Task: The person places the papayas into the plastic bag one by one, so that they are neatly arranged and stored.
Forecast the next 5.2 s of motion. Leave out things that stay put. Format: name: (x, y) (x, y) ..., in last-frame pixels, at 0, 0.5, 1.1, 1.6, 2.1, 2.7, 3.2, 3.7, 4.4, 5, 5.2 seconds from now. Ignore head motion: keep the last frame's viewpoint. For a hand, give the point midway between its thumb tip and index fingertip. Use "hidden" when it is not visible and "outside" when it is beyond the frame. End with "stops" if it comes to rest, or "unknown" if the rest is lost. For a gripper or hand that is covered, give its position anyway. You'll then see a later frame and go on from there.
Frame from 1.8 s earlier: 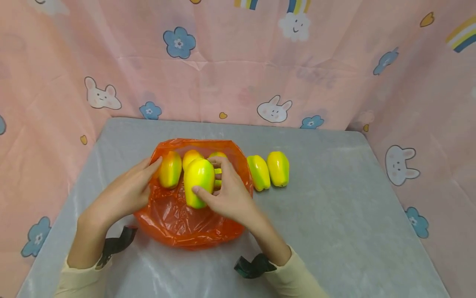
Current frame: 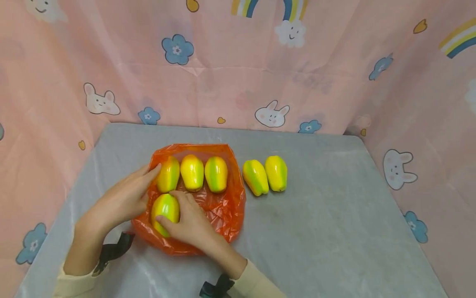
right hand: (171, 203) (176, 202) (203, 186) (244, 168) (265, 162) (276, 163) (281, 162) (283, 163) stops

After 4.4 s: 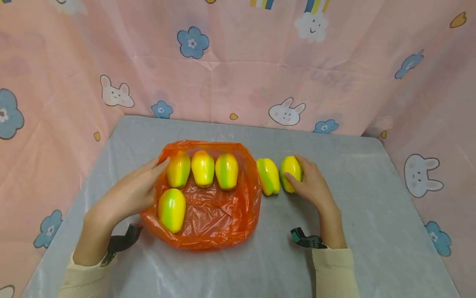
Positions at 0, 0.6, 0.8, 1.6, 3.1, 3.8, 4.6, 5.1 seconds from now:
yellow-green papaya: (291, 174) (291, 174) (291, 173) (291, 169) (286, 167) (279, 167) (266, 171) (251, 176)
right hand: (297, 165) (297, 165) (298, 165) (298, 161) (295, 158) (287, 158) (275, 163) (259, 169)

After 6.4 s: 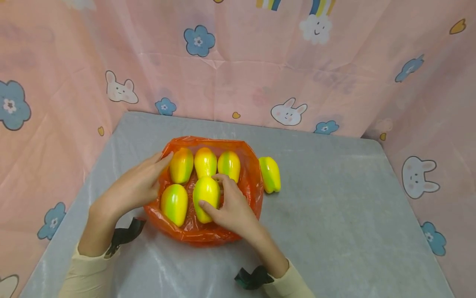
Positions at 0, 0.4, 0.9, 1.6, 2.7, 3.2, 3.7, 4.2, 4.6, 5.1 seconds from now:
right hand: (214, 189) (210, 194) (209, 196) (215, 193) (273, 163) (274, 164) (273, 167) (276, 168) (278, 166) (279, 164)

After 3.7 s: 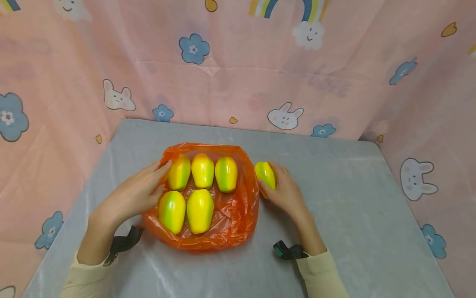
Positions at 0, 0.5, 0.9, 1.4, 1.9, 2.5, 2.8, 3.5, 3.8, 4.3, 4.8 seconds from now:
yellow-green papaya: (265, 178) (267, 179) (269, 177) (268, 174) (272, 174) (266, 174) (250, 177) (226, 198) (222, 205) (222, 211) (222, 211)
right hand: (270, 171) (273, 172) (275, 170) (275, 168) (280, 167) (274, 167) (258, 171) (234, 191) (231, 197) (231, 202) (230, 202)

